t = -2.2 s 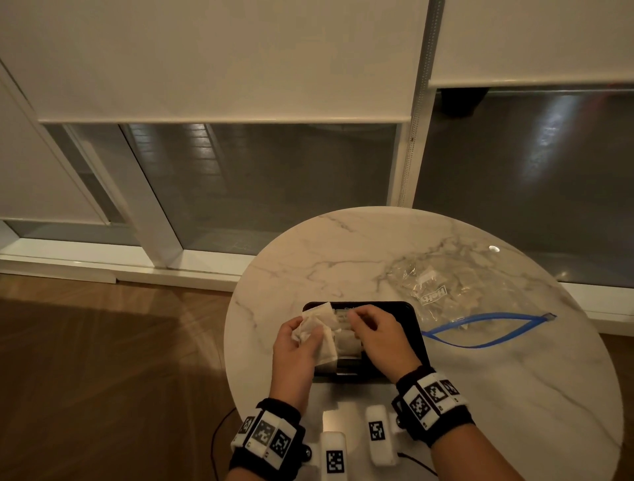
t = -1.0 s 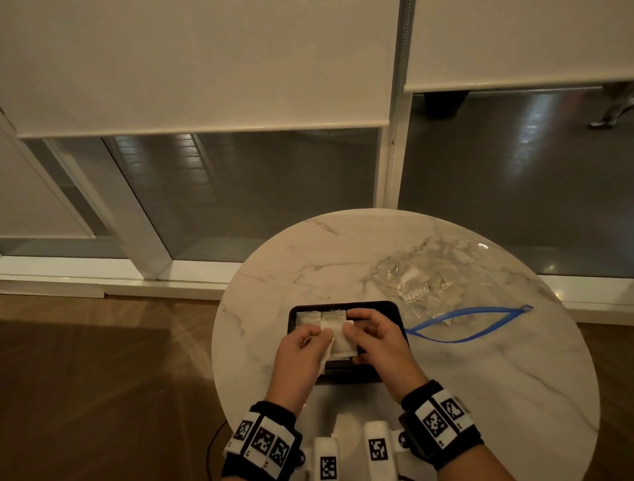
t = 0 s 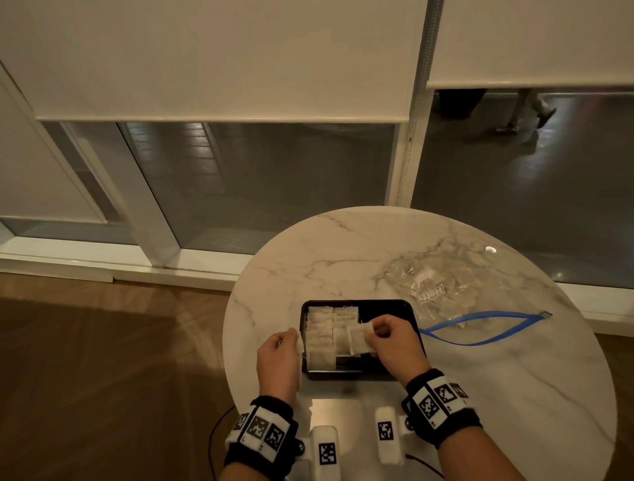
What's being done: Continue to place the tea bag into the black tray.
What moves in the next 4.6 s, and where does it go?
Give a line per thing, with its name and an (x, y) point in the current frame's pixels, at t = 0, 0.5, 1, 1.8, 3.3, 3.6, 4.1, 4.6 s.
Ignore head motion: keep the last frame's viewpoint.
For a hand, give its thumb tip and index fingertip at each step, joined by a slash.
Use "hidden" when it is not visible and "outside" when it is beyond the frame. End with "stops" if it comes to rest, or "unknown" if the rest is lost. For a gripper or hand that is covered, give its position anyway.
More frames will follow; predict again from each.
small bunch of white tea bags: (299, 344) (304, 352) (306, 353) (306, 347) (328, 356) hidden hidden hidden
white tea bag: (360, 338) (347, 346) (347, 351) (348, 349) hidden hidden hidden hidden
white tea bag: hidden hidden hidden hidden (350, 335) (353, 349) (347, 351) (347, 351)
left hand: (294, 330)/(304, 341) (293, 334)/(306, 338) (294, 334)/(305, 336) (294, 325)/(307, 333) (325, 332)/(330, 338) (349, 351)/(341, 363) (356, 354)/(339, 361) (354, 350)/(332, 364)
right hand: (366, 335)/(364, 329) (360, 339)/(353, 335) (360, 340)/(354, 339) (357, 327)/(356, 320) (359, 325)/(360, 322) (359, 340)/(357, 338) (354, 344)/(352, 345) (367, 342)/(357, 332)

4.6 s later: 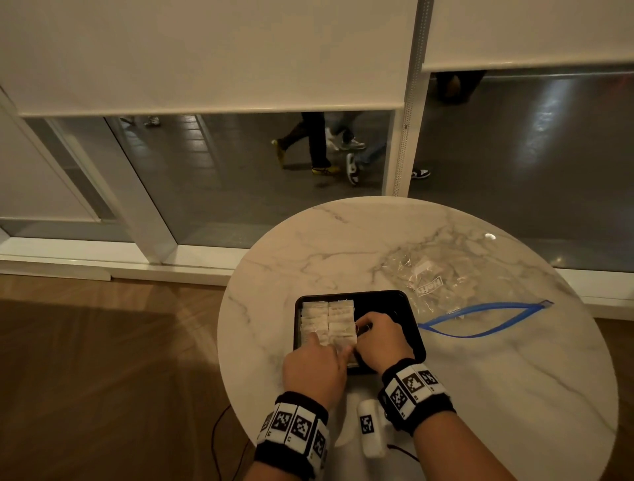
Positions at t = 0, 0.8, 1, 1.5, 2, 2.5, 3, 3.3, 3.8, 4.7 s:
white tea bag: hidden hidden hidden hidden hidden (336, 340) (345, 347) stops
left hand: (351, 345)/(329, 359) (350, 344)/(334, 355) (350, 344)/(333, 356) (350, 344)/(331, 348) (298, 307)/(312, 324) (307, 310)/(320, 320) (346, 353)/(338, 369) (345, 352)/(341, 365) stops
right hand: (364, 336)/(354, 326) (354, 336)/(353, 336) (355, 338)/(351, 327) (349, 339)/(351, 326) (330, 334)/(331, 334) (347, 332)/(346, 329) (356, 340)/(351, 340) (351, 343)/(348, 343) (351, 341)/(350, 334) (351, 347)/(351, 336)

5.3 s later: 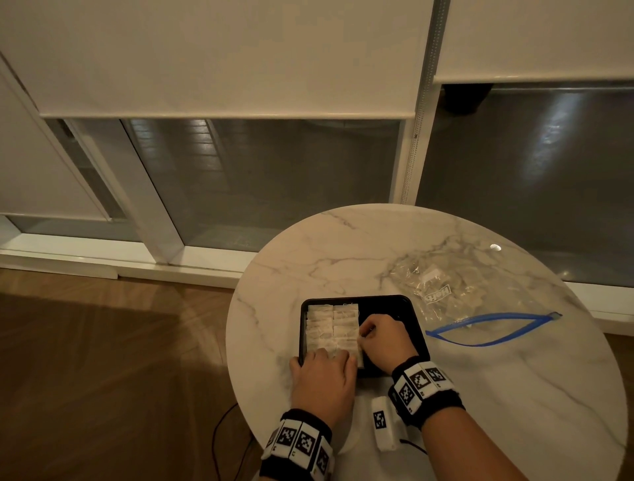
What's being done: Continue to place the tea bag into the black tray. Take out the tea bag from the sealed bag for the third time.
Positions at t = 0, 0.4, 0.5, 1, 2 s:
black plastic tray: (362, 336) (359, 336) (356, 334) (346, 332) (341, 330)
left hand: (353, 358)/(348, 366) (355, 369)/(343, 368) (347, 365)/(339, 364) (331, 357)/(328, 356) (468, 328)/(459, 307)
right hand: (360, 338)/(357, 334) (400, 331)/(396, 328) (405, 339)/(403, 336) (400, 348)/(398, 342) (463, 373)/(455, 368)

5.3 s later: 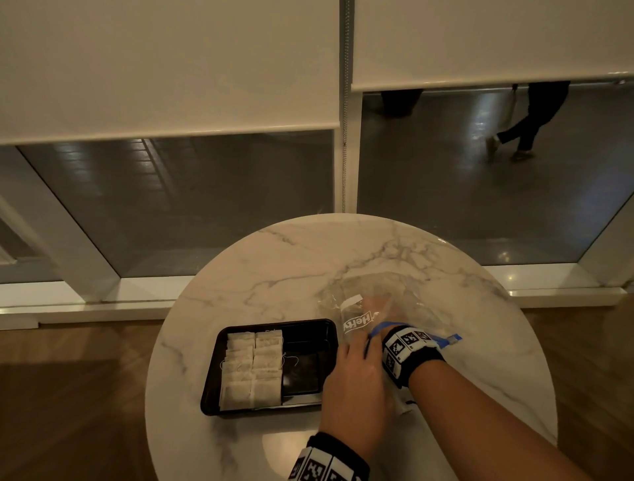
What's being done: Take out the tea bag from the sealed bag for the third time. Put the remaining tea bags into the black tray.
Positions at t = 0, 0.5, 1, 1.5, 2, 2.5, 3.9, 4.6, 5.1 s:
large bunch of white tea bags: hidden hidden (411, 370) (374, 404) (347, 412) (356, 408) (385, 374) (395, 370) (382, 382)
left hand: (386, 372)/(384, 324) (369, 366)/(378, 316) (380, 352)/(383, 341) (363, 391)/(371, 388) (334, 400)/(342, 389) (316, 390)/(330, 388) (346, 396)/(357, 407) (292, 357)/(296, 358) (290, 329)/(296, 331)
right hand: (369, 342)/(370, 344) (381, 324)/(378, 332) (409, 366)/(400, 350) (376, 394)/(360, 378) (357, 397)/(346, 389) (366, 415)/(363, 384) (382, 368)/(377, 344) (391, 375)/(388, 356) (378, 388)/(373, 364)

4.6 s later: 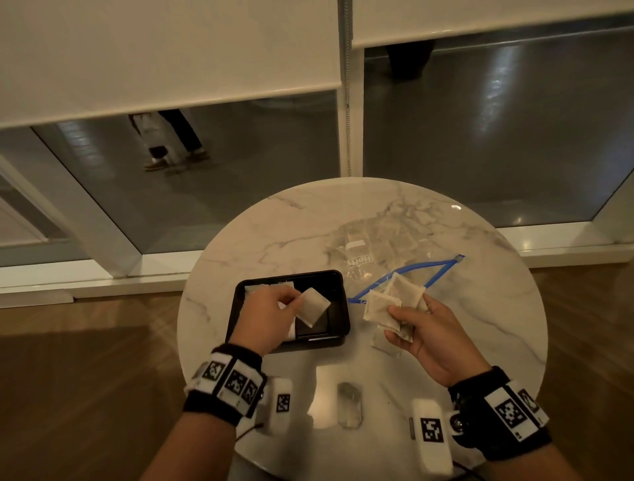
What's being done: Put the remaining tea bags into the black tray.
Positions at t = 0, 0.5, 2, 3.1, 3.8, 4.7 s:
large bunch of white tea bags: (394, 304) (383, 315) (385, 321) (264, 321) (256, 335) (265, 323)
white tea bag: (311, 306) hidden (310, 295) (305, 297) (306, 294) (292, 290)
left hand: (301, 298)/(305, 300) (300, 279)/(305, 281) (333, 343)/(337, 338) (264, 326)/(267, 315) (254, 336)/(259, 328) (263, 325)/(269, 314)
right hand: (390, 309)/(388, 293) (379, 320)/(375, 301) (380, 325)/(379, 307) (319, 289)/(317, 287) (313, 301)/(309, 302) (287, 292)/(287, 294)

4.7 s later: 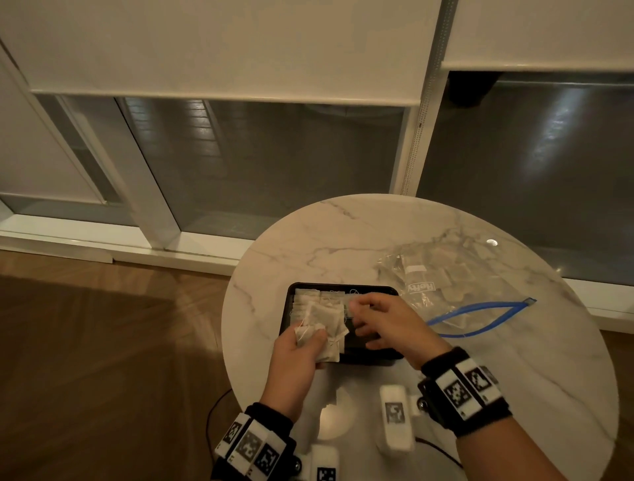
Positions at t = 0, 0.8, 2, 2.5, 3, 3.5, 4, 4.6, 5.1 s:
large bunch of white tea bags: (322, 328) (337, 333) (323, 343) (322, 344) (322, 340) (329, 329) (318, 342) (325, 349) (324, 349)
white tea bag: hidden hidden hidden hidden hidden hidden (364, 306) (360, 318) (358, 316)
left hand: (321, 330)/(327, 320) (341, 330)/(346, 324) (324, 340)/(325, 337) (324, 339)/(324, 335) (321, 334)/(323, 332) (331, 324)/(335, 317) (321, 330)/(324, 327) (326, 338)/(330, 337) (326, 340)/(329, 337)
right hand: (351, 302)/(348, 304) (356, 318)/(353, 312) (373, 311)/(370, 308) (368, 307)/(368, 306) (366, 307)/(369, 298) (346, 320)/(344, 320) (375, 299)/(374, 299) (373, 318)/(366, 309) (372, 312)/(370, 307)

